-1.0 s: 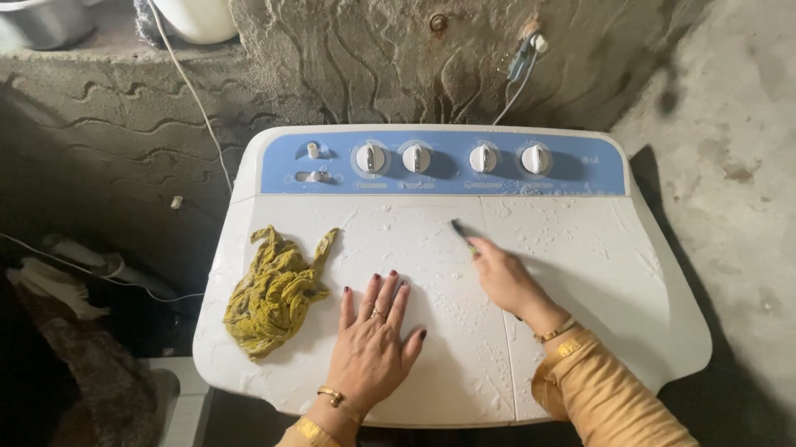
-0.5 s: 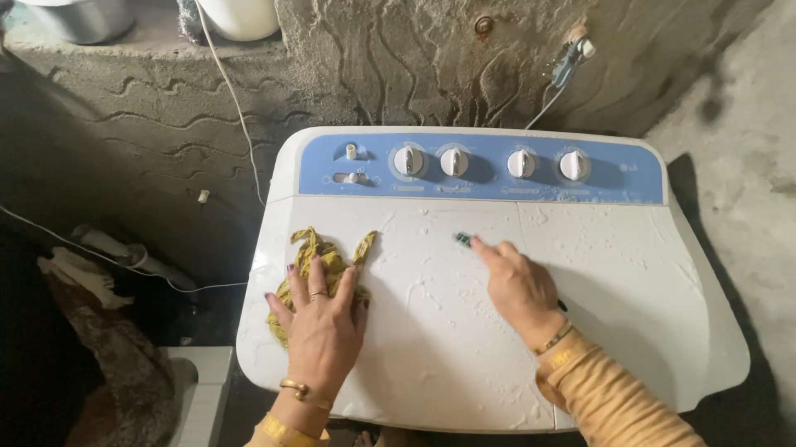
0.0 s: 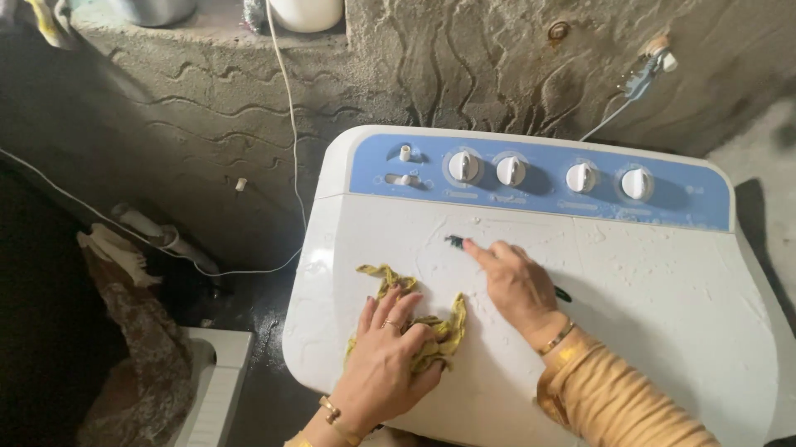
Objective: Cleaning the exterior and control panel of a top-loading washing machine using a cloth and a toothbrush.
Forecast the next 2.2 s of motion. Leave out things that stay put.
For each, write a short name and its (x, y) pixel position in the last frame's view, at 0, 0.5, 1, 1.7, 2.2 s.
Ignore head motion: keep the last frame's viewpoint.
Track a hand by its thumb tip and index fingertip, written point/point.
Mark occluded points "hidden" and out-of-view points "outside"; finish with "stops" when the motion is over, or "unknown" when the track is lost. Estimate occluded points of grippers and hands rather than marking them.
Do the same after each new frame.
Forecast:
yellow patterned cloth: (417, 325) (374, 324) (359, 318) (350, 308) (356, 297)
dark green toothbrush: (507, 268) (450, 263) (406, 260) (379, 214) (443, 225)
left hand: (436, 362)/(433, 339) (387, 343)/(367, 316) (383, 340)/(361, 315) (373, 328)/(353, 307) (373, 309)/(355, 291)
right hand: (490, 273)/(459, 253) (431, 269)/(401, 255) (396, 260)/(361, 249) (358, 221)/(334, 216) (426, 236)/(391, 230)

